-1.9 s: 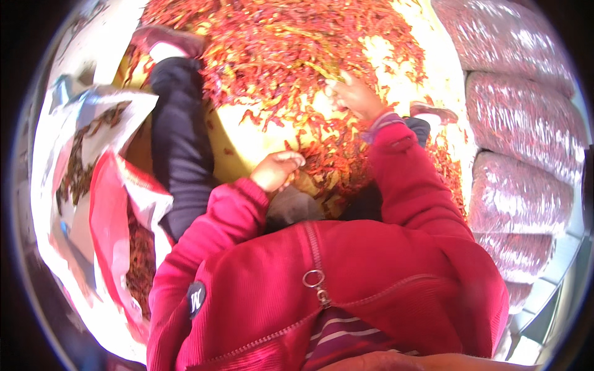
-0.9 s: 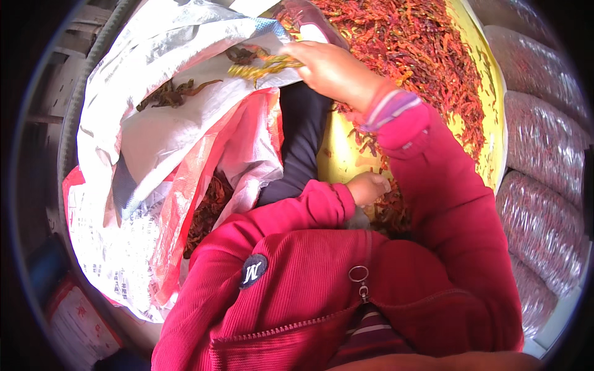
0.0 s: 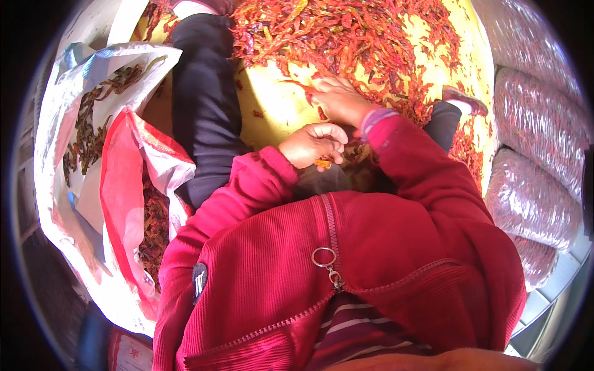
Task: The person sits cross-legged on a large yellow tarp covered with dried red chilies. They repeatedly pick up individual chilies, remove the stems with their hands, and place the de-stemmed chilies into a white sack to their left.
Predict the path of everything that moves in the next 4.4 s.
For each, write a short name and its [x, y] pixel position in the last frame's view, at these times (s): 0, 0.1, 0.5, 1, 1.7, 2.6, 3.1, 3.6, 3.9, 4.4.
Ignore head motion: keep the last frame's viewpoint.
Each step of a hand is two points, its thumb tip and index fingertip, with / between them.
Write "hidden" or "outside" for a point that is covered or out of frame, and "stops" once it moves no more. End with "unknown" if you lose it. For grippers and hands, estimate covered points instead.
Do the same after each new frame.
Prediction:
handful of orange chili scraps and stems: [323, 162] [326, 165] [321, 166] [322, 163] [314, 142] [312, 175] [313, 171] [314, 166] [318, 157] [322, 160]
left hand: [338, 145]/[345, 143] [342, 148]/[350, 147] [341, 149]/[347, 147] [339, 143]/[344, 141] [322, 111]/[327, 118] [336, 160]/[338, 157] [344, 162]/[342, 163] [332, 140]/[340, 138] [338, 123]/[341, 133] [341, 134]/[341, 146]
right hand: [324, 101]/[313, 96] [345, 111]/[336, 109] [308, 57]/[309, 59] [323, 65]/[318, 65] [338, 97]/[339, 102] [348, 154]/[348, 152] [360, 121]/[351, 117] [331, 81]/[332, 80] [346, 123]/[347, 123] [357, 85]/[356, 76]

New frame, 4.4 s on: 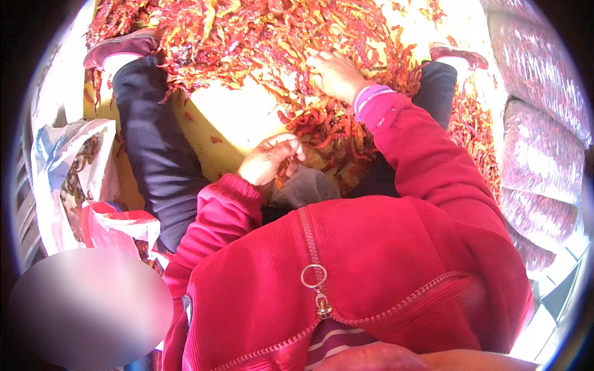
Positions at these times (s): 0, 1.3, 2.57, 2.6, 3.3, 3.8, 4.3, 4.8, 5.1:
handful of orange chili scraps and stems: [281, 175] [265, 160] [269, 161] [268, 164] [259, 170] [258, 179] [264, 177] [264, 170] [260, 168]
small heap of dried red chilies: [325, 121] [325, 121] [328, 117] [325, 116] [377, 126] [399, 137] [409, 121] [409, 121] hidden
left hand: [295, 140]/[300, 153] [270, 117]/[276, 119] [277, 123]/[281, 127] [279, 123]/[283, 127] [267, 127]/[271, 133] [269, 140]/[272, 143] [275, 137]/[277, 152] [273, 138]/[276, 144] [268, 133]/[270, 142]
right hand: [313, 69]/[311, 58] [292, 129]/[291, 131] [275, 104]/[259, 82] [261, 101]/[245, 81] [398, 131]/[393, 121] [318, 139]/[309, 124] [394, 76]/[396, 79] [343, 27]/[349, 7] [356, 96]/[359, 78]

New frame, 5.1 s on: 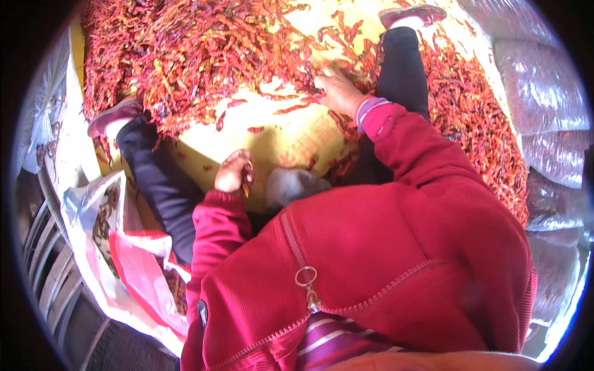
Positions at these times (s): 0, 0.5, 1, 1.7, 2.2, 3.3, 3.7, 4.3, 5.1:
handful of orange chili scraps and stems: [246, 184] [255, 188] [256, 181] [261, 183] hidden [268, 170] [275, 176] [268, 170] [267, 168]
dried red chili: hidden hidden [321, 37] [260, 135] [285, 166] hidden hidden hidden hidden
left hand: [245, 153]/[249, 160] [256, 153]/[258, 161] [261, 150]/[265, 148] [271, 149]/[274, 153] [282, 167]/[286, 167] [273, 132]/[280, 126] [283, 148]/[287, 153] [266, 145]/[272, 141] [267, 143]/[269, 151]
right hand: [319, 96]/[315, 78] [323, 70]/[317, 61] [328, 46]/[325, 42] [279, 137]/[260, 117] [299, 173]/[301, 172] [288, 128]/[287, 126] [279, 141]/[274, 131] [313, 98]/[306, 92] [324, 70]/[318, 61]

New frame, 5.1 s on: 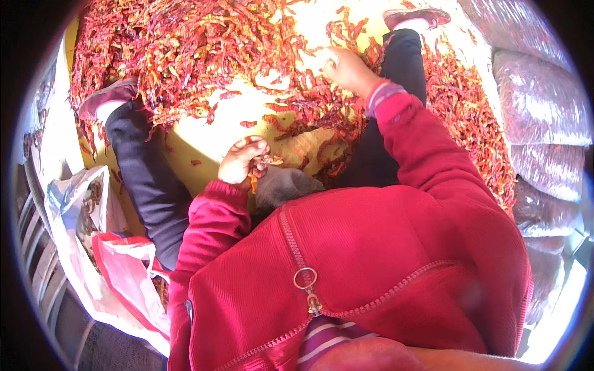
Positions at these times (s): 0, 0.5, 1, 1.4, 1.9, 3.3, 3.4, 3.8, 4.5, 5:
handful of orange chili scraps and stems: [260, 167] [274, 178] [277, 199] [265, 183] [261, 180] [263, 175] [262, 175] [259, 175] [272, 171] [269, 174]
left hand: [262, 140]/[263, 149] [280, 159]/[286, 156] [290, 172]/[292, 176] [271, 157]/[274, 167] [263, 148]/[262, 162] [266, 146]/[271, 149] [267, 146]/[273, 150] [262, 145]/[268, 148] [273, 145]/[281, 139] [272, 148]/[276, 149]
right hand: [325, 66]/[319, 56] [281, 152]/[280, 147] [303, 145]/[297, 143] [261, 80]/[246, 71] [343, 90]/[334, 88] [304, 63]/[291, 54] [298, 59]/[286, 51] [262, 54]/[264, 54] [288, 147]/[293, 146] [272, 142]/[270, 141]

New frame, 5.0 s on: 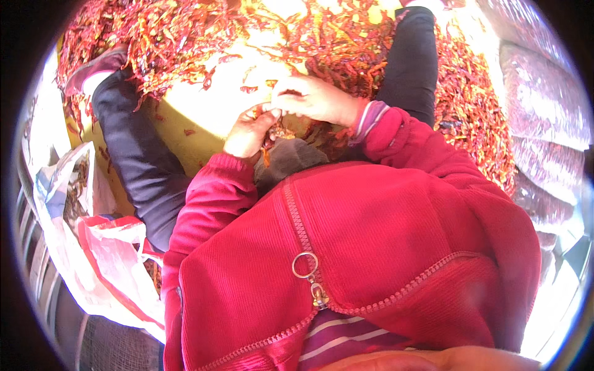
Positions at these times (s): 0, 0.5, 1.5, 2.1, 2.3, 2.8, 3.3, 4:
handful of orange chili scraps and stems: [272, 138] [286, 159] [291, 166] [273, 157] [274, 149] [290, 152] [284, 149] [258, 148]
left hand: [277, 110]/[281, 112] [293, 135]/[297, 135] [301, 147]/[306, 149] [281, 124]/[289, 122] [280, 118]/[284, 117] [292, 132]/[302, 121] [283, 122]/[288, 127] [257, 115]/[267, 116]
right hand: [278, 103]/[276, 102] [295, 131]/[297, 127] [308, 136]/[315, 138] [332, 74]/[337, 72] [338, 71]/[345, 68] [298, 134]/[302, 122] [292, 136]/[301, 130] [174, 103]/[155, 95]

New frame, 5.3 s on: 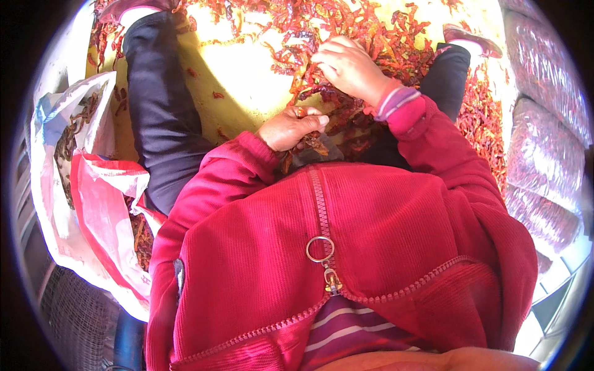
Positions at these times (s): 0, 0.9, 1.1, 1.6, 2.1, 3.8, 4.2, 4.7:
handful of orange chili scraps and stems: [304, 145] [293, 117] [287, 102] [297, 105] [295, 101] [281, 111] [284, 108] [274, 106]
left hand: [325, 116]/[321, 130] [300, 89]/[304, 89] [288, 84]/[292, 81] [301, 86]/[307, 88] [297, 89]/[305, 82] [287, 82]/[291, 88] [286, 79]/[290, 85] [270, 68]/[281, 73]
right hand: [326, 64]/[319, 57] [311, 98]/[314, 93] [303, 58]/[298, 47] [312, 55]/[306, 45] [299, 35]/[298, 37] [246, 52]/[238, 53] [238, 56]/[231, 46] [269, 67]/[255, 62]

